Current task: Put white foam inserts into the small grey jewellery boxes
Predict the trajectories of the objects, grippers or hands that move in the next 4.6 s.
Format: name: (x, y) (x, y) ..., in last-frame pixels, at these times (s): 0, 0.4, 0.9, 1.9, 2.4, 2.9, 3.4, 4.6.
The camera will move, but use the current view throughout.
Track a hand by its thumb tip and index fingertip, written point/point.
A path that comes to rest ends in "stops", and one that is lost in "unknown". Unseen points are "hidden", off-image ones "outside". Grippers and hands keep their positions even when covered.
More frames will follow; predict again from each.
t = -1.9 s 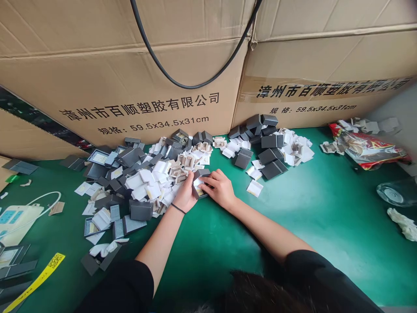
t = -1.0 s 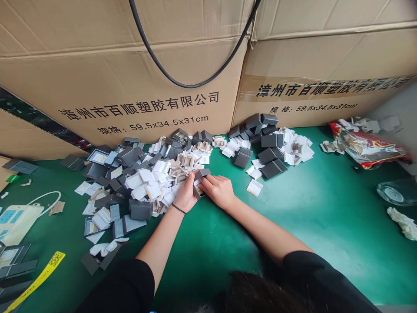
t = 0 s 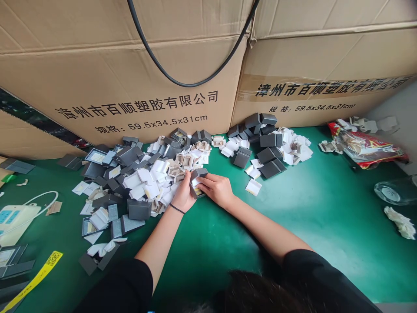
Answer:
left hand: (189, 169)/(201, 169) (188, 169)/(201, 168) (190, 170)/(203, 169) (192, 171)/(203, 169) (188, 170)/(202, 168) (190, 170)/(206, 170) (192, 170)/(204, 168) (180, 167)/(195, 162)
right hand: (198, 185)/(197, 180) (199, 184)/(197, 178) (198, 185)/(201, 183) (200, 183)/(204, 185) (200, 182)/(198, 177) (198, 184)/(196, 180) (199, 184)/(197, 180) (211, 166)/(209, 162)

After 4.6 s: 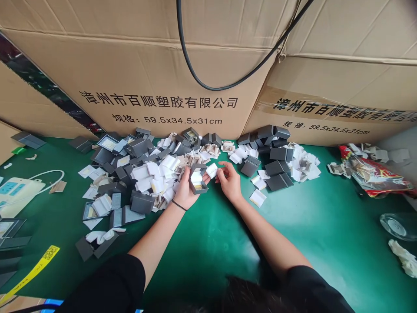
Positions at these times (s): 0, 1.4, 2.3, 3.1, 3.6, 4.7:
small grey hinged jewellery box: (198, 179) (206, 183) (207, 180) (203, 183) (161, 192) (199, 181)
left hand: (188, 166)/(204, 163) (199, 171)/(208, 169) (199, 173)/(206, 169) (196, 172)/(206, 170) (158, 178)/(170, 171) (202, 169)/(208, 167)
right hand: (219, 170)/(217, 165) (213, 177)/(205, 171) (211, 176)/(204, 169) (216, 179)/(206, 174) (189, 177)/(185, 171) (225, 172)/(225, 177)

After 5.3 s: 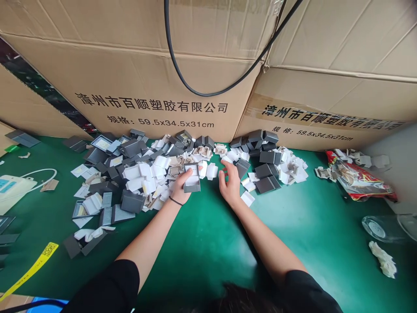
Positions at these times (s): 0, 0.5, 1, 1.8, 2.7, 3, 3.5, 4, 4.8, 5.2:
small grey hinged jewellery box: (192, 178) (192, 178) (192, 179) (191, 178) (195, 179) (191, 173) (197, 177) (197, 175) (200, 177) (200, 177)
white foam insert: (212, 171) (211, 173) (208, 173) (208, 174) (210, 171) (213, 169) (210, 170) (204, 176) stops
left hand: (192, 169)/(199, 168) (192, 169)/(199, 168) (193, 169)/(201, 169) (194, 170)/(203, 170) (196, 170)/(202, 169) (192, 167)/(194, 163) (202, 175)/(197, 170) stops
right hand: (219, 173)/(219, 163) (208, 179)/(211, 164) (205, 181)/(208, 167) (206, 181)/(207, 167) (210, 177)/(211, 166) (212, 174)/(212, 167) (209, 178)/(210, 168) (204, 184)/(204, 173) stops

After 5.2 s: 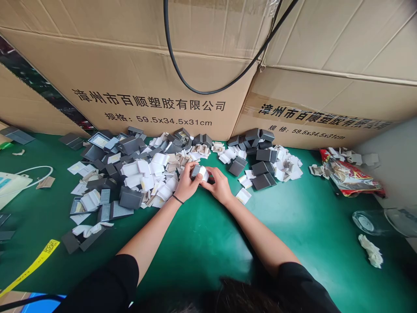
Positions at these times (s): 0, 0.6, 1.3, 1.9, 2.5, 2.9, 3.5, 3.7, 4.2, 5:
small grey hinged jewellery box: (199, 174) (199, 174) (197, 174) (196, 172) (198, 175) (198, 176) (199, 177) (200, 176) (205, 172) (210, 175)
white foam insert: (204, 174) (203, 178) (200, 176) (199, 176) (202, 177) (202, 176) (202, 178) (202, 178) (205, 172) (212, 182)
left hand: (201, 173)/(198, 165) (200, 171)/(197, 165) (195, 167)/(196, 167) (196, 168)/(195, 167) (203, 173)/(197, 169) (205, 175)/(197, 169) (206, 176)/(199, 170) (207, 179)/(200, 167) (177, 164)/(175, 175) (202, 181)/(206, 166)
right hand: (201, 182)/(203, 170) (198, 184)/(200, 172) (199, 183)/(198, 170) (199, 184)/(197, 169) (200, 185)/(197, 172) (200, 185)/(200, 174) (200, 185)/(201, 175) (200, 186)/(202, 176) (205, 177)/(210, 171) (210, 188)/(213, 176)

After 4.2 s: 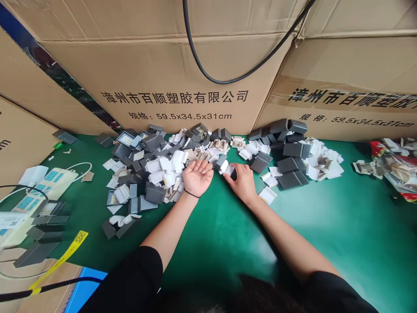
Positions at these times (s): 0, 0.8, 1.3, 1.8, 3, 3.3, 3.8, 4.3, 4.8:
white foam insert: (224, 168) (233, 178) (229, 178) (231, 178) hidden hidden hidden hidden hidden
left hand: (196, 160)/(194, 171) (223, 178)/(226, 162) (222, 172)/(224, 164) (226, 175)/(227, 165) (228, 180)/(221, 164) stops
right hand: (225, 173)/(229, 166) (230, 185)/(233, 172) (230, 187)/(227, 181) (232, 180)/(234, 173) (231, 185)/(231, 186) (232, 184)/(234, 186) (231, 185)/(233, 188) (230, 185)/(236, 188) (235, 187)/(244, 186)

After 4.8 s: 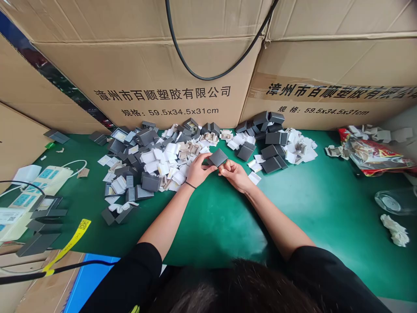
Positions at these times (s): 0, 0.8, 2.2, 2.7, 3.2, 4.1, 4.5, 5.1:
small grey hinged jewellery box: (217, 159) (223, 152) (223, 152) (223, 152) (223, 152) (223, 152) (223, 152) (219, 143)
left hand: (216, 167)/(212, 155) (213, 163)/(212, 157) (217, 164)/(215, 168) (218, 165)/(218, 168) (222, 166)/(219, 170) (219, 166)/(218, 172) (225, 173)/(226, 171) (225, 147)/(223, 138)
right hand: (221, 171)/(230, 171) (223, 167)/(227, 165) (223, 165)/(222, 168) (221, 166)/(219, 167) (221, 167)/(220, 169) (222, 167)/(222, 169) (233, 156)/(231, 160) (231, 156)/(226, 161)

